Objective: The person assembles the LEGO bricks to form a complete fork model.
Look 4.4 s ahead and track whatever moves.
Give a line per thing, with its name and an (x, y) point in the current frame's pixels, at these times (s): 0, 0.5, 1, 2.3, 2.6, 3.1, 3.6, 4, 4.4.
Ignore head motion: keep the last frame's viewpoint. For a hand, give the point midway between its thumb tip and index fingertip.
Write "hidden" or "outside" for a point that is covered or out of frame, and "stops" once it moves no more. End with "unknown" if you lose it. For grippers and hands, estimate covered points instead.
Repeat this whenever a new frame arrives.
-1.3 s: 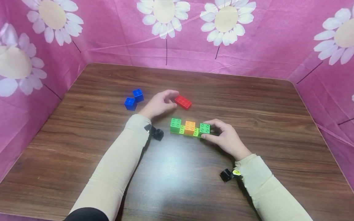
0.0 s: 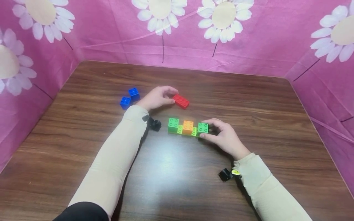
flat red brick: (181, 101) (181, 103) (184, 111) hidden hidden hidden hidden (190, 133) (191, 133)
left hand: (180, 96) (179, 99) (181, 110) (187, 128) (188, 129) (186, 128) (184, 126) stops
right hand: (204, 131) (206, 129) (211, 124) (210, 125) (211, 125) stops

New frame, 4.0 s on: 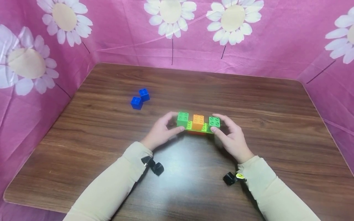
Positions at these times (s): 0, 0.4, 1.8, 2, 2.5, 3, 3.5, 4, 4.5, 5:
left hand: (187, 123) (189, 125) (192, 115) (192, 116) (193, 117) (199, 116) (195, 116) (194, 116) (194, 116) (191, 111)
right hand: (217, 122) (218, 123) (213, 119) (213, 119) (212, 119) (213, 119) (212, 119) (212, 119) (212, 118) (209, 123)

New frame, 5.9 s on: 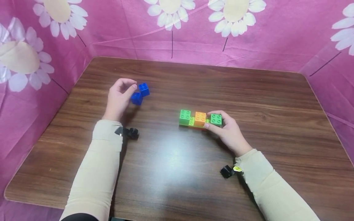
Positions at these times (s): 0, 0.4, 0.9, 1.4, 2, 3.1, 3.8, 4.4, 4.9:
lime plate with green and orange bricks: (200, 120) (200, 120) (199, 120) (200, 120) (200, 119) (203, 109) (198, 109) stops
flat red brick: (199, 128) (198, 128) (197, 128) (198, 128) (198, 128) (199, 120) (195, 120) stops
blue square brick: (137, 99) (137, 99) (137, 99) (137, 99) (138, 99) (178, 120) (194, 125) stops
left hand: (138, 82) (135, 91) (137, 96) (135, 97) (137, 99) (180, 120) (197, 120) (194, 113) (188, 113)
right hand: (210, 120) (210, 120) (210, 122) (211, 122) (212, 121) (215, 111) (210, 111) stops

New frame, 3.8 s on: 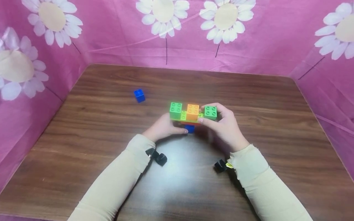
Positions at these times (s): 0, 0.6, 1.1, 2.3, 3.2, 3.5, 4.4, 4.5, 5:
left hand: (192, 124) (189, 117) (183, 117) (186, 119) (188, 119) (188, 119) (187, 120) (187, 120) (173, 111)
right hand: (204, 114) (206, 115) (205, 116) (202, 121) (200, 122) (200, 122) (199, 123) (199, 123) (202, 122)

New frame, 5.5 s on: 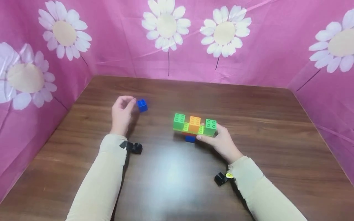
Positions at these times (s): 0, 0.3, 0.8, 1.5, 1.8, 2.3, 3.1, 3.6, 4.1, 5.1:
lime plate with green and orange bricks: (194, 126) (194, 126) (193, 127) (193, 127) (193, 129) (194, 125) (200, 114) (191, 113) (192, 116) (193, 118)
flat red brick: (191, 135) (191, 136) (191, 136) (191, 137) (190, 139) (191, 136) (195, 125) (190, 124) (191, 126) (190, 127)
blue square brick: (190, 139) (191, 140) (190, 141) (191, 141) (191, 143) (191, 140) (195, 129) (189, 128) (191, 130) (191, 131)
blue square brick: (142, 106) (142, 106) (142, 106) (146, 106) (150, 107) (165, 114) (179, 124) (190, 134) stops
left hand: (136, 98) (135, 102) (140, 104) (144, 106) (148, 107) (163, 115) (177, 123) (189, 130) (190, 130) (193, 129)
right hand: (202, 131) (202, 133) (202, 134) (202, 134) (202, 135) (203, 133) (209, 122) (201, 119) (202, 122) (201, 124)

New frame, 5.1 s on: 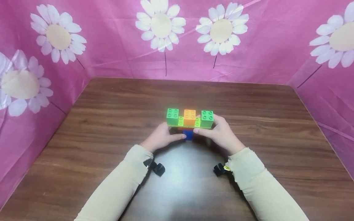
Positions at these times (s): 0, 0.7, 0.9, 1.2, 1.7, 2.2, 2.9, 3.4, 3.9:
lime plate with green and orange bricks: (190, 119) (191, 120) (191, 119) (194, 115) (194, 106) (192, 105) (191, 112) stops
flat red brick: (188, 129) (190, 130) (190, 130) (192, 126) (193, 117) (192, 113) (191, 117) stops
blue square brick: (188, 133) (188, 133) (188, 133) (190, 130) (191, 124) (191, 121) (192, 124) stops

